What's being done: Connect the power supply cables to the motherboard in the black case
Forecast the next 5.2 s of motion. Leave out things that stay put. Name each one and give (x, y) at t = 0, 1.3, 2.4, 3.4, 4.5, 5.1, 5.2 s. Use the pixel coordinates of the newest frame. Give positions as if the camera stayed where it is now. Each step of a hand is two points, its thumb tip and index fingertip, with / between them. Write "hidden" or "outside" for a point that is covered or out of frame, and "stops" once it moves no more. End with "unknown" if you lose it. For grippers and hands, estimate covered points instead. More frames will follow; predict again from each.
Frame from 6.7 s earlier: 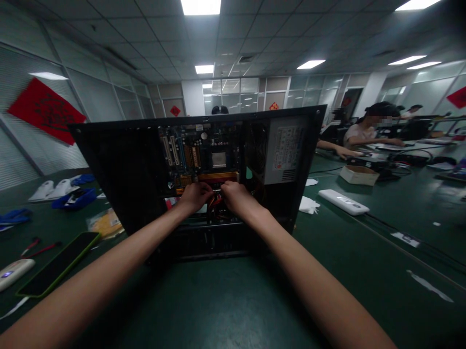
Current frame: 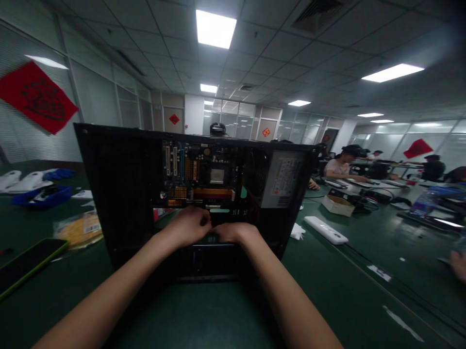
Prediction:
multicolored power supply cable bundle: (213, 232) (207, 218) (208, 214) (209, 221) (208, 218) stops
left hand: (209, 223)/(209, 228) (203, 208)/(206, 198) (202, 206)/(208, 199) (202, 214)/(203, 211) (206, 211)/(205, 212) stops
right hand: (218, 246)/(210, 247) (217, 214)/(204, 198) (218, 208)/(211, 199) (220, 220)/(219, 215) (221, 210)/(215, 211) (217, 211)/(213, 212) (216, 211)/(213, 212)

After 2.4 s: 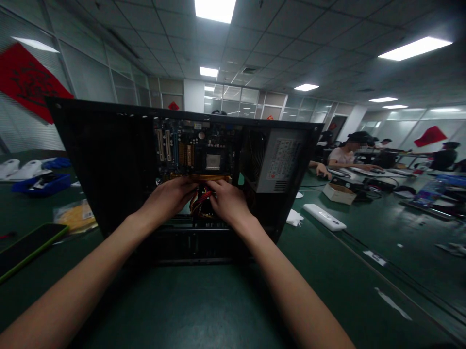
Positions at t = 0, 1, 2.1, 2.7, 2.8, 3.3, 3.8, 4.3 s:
left hand: (195, 193)/(202, 186) (196, 201)/(198, 198) (200, 197)/(200, 199) (200, 197)/(201, 197) (200, 197)/(201, 197) (199, 198)/(202, 195) (199, 196)/(200, 192) (201, 206)/(196, 208)
right hand: (212, 194)/(206, 186) (215, 206)/(214, 202) (216, 196)/(211, 197) (212, 197)/(208, 199) (211, 198)/(208, 199) (210, 196)/(206, 194) (229, 236)/(218, 228) (273, 221)/(267, 213)

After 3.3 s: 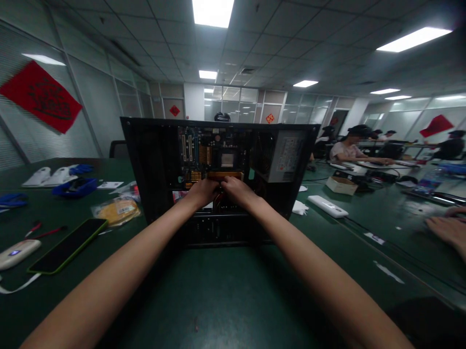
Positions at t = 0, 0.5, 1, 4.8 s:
multicolored power supply cable bundle: (220, 197) (222, 196) (223, 197) (229, 193)
left hand: (216, 191)/(218, 189) (217, 189)/(217, 186) (221, 196)/(215, 199) unknown
right hand: (226, 189)/(222, 188) (247, 219)/(236, 214) (282, 206)/(276, 202) (301, 141)/(302, 127)

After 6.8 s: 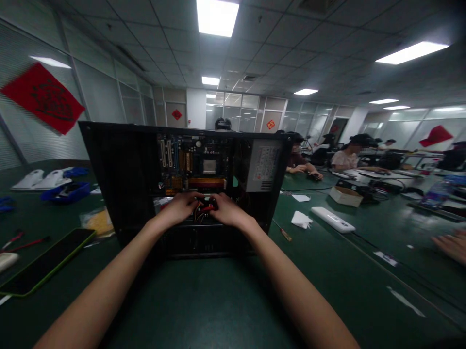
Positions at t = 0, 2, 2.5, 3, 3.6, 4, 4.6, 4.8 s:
multicolored power supply cable bundle: (203, 208) (209, 214) (206, 209) (211, 198) (209, 205) (205, 214) (196, 201) (200, 200)
left hand: (198, 201)/(205, 197) (204, 209)/(207, 211) (207, 206)/(209, 202) (214, 198)/(213, 192) (209, 200)/(204, 205) (207, 195)/(209, 207) (196, 179)/(196, 201) (197, 181)/(200, 189)
right hand: (211, 212)/(208, 200) (209, 229)/(212, 233) (208, 207)/(204, 212) (218, 187)/(208, 187) (205, 204)/(202, 201) (199, 212)/(202, 216) (192, 207)/(203, 216) (191, 208)/(203, 213)

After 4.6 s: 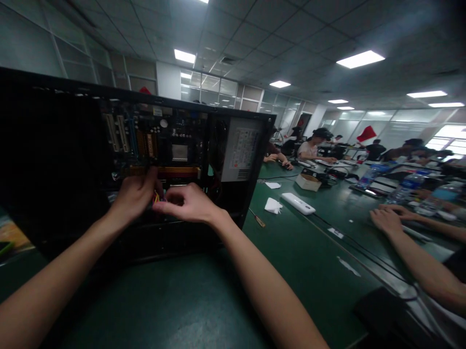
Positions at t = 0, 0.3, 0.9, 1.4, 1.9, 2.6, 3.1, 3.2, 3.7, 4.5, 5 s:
multicolored power supply cable bundle: (157, 197) (162, 194) (170, 192) (176, 206) (173, 201) (172, 203) (172, 201) (170, 202) (169, 202) (172, 200) (172, 199)
left hand: (157, 169)/(159, 195) (159, 171)/(165, 181) (167, 181)/(169, 187) (174, 190)/(177, 185) (171, 188)/(181, 177) (154, 188)/(159, 186) (164, 189)/(168, 189) stops
right hand: (152, 204)/(169, 214) (152, 206)/(169, 209) (175, 182)/(170, 194) (169, 203)/(160, 198) (177, 183)/(165, 168) (191, 199)/(187, 197) (189, 199)/(185, 196) (190, 199)/(186, 196) (190, 199)/(185, 196) (189, 198)/(183, 195) (188, 193)/(182, 190)

